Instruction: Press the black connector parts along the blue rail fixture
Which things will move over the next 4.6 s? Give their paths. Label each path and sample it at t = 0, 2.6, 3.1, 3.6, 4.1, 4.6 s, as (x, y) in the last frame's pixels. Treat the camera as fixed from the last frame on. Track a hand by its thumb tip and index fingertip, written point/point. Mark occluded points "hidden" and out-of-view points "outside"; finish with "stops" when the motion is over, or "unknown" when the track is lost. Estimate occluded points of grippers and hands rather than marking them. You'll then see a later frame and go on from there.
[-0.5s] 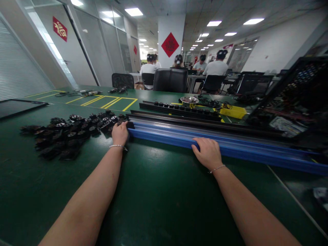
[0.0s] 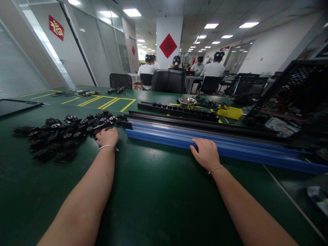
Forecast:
black connector part: hidden hidden (300, 153) (287, 151) (274, 149) (272, 148)
left hand: (114, 129)/(113, 130) (156, 134)/(157, 133) stops

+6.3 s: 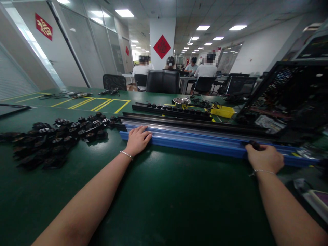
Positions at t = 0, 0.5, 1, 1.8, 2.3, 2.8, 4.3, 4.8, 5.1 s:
black connector part: (254, 145) (249, 144) (247, 144) (244, 143) (242, 143) (240, 143) (232, 142) (229, 142) (229, 142)
right hand: (246, 145)/(256, 147) (243, 144)/(252, 147) (241, 144)/(250, 147) (239, 144)/(247, 147) (236, 144)/(244, 147) (235, 144)/(243, 147) (228, 142)/(236, 146) (225, 142)/(232, 145) (224, 142)/(232, 145)

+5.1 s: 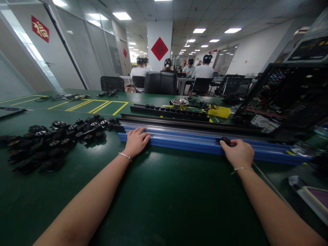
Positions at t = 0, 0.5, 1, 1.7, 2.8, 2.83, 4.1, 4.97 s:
black connector part: (225, 141) (224, 141) (222, 140) (218, 140) (211, 139) (211, 139) (203, 139) (198, 138)
right hand: (221, 142)/(229, 145) (220, 141)/(227, 145) (219, 141)/(226, 144) (216, 141)/(222, 144) (213, 142)/(216, 143) (213, 142)/(216, 143) (207, 143)/(208, 141) (203, 144)/(202, 141)

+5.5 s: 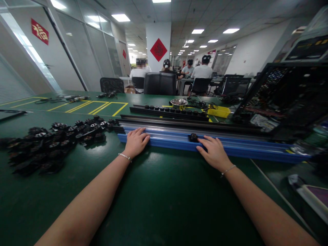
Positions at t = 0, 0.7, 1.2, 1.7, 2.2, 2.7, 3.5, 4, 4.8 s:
black connector part: (193, 137) (190, 137) (188, 137) (186, 137) (182, 137) (179, 136) (177, 136) (174, 136) (171, 135)
left hand: (148, 136)/(149, 136) (149, 136)/(150, 136) (149, 136)/(149, 136) (149, 136)/(149, 136) (149, 136)/(149, 137) (148, 136)/(149, 137) (149, 136)/(149, 136) (149, 137)/(150, 136) (163, 149)/(168, 137)
right hand: (198, 146)/(197, 140) (194, 148)/(194, 140) (193, 149)/(191, 140) (191, 149)/(190, 140) (188, 150)/(187, 138) (188, 149)/(184, 138) (186, 148)/(182, 138) (183, 148)/(179, 137) (180, 148)/(175, 137)

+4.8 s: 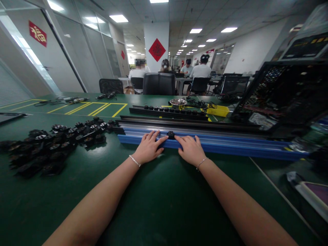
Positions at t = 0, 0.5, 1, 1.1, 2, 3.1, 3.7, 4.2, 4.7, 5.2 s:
black connector part: (171, 135) (167, 135) (164, 134) (163, 134) (161, 134) (155, 133) (154, 134) (150, 133) (148, 132) (145, 132)
left hand: (163, 149)/(167, 137) (164, 151)/(171, 138) (164, 150)/(170, 136) (163, 150)/(169, 135) (162, 147)/(166, 135) (160, 144)/(160, 135) (161, 143)/(159, 134) (158, 139)/(157, 133) (154, 137)/(153, 133) (152, 136)/(152, 133)

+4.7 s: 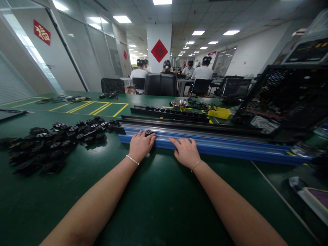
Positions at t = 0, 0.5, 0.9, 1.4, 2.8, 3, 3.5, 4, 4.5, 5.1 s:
black connector part: (149, 133) (146, 132) (146, 132) (146, 132) (140, 132) (138, 132) (136, 131) (133, 131) (131, 131) (129, 131)
left hand: (155, 138)/(154, 134) (153, 137)/(152, 134) (152, 137)/(152, 134) (152, 137)/(151, 134) (145, 135)/(146, 134) (143, 135)/(144, 134) (141, 134)/(142, 133) (138, 134)/(139, 132) (136, 134)/(138, 132) (133, 133)/(134, 131)

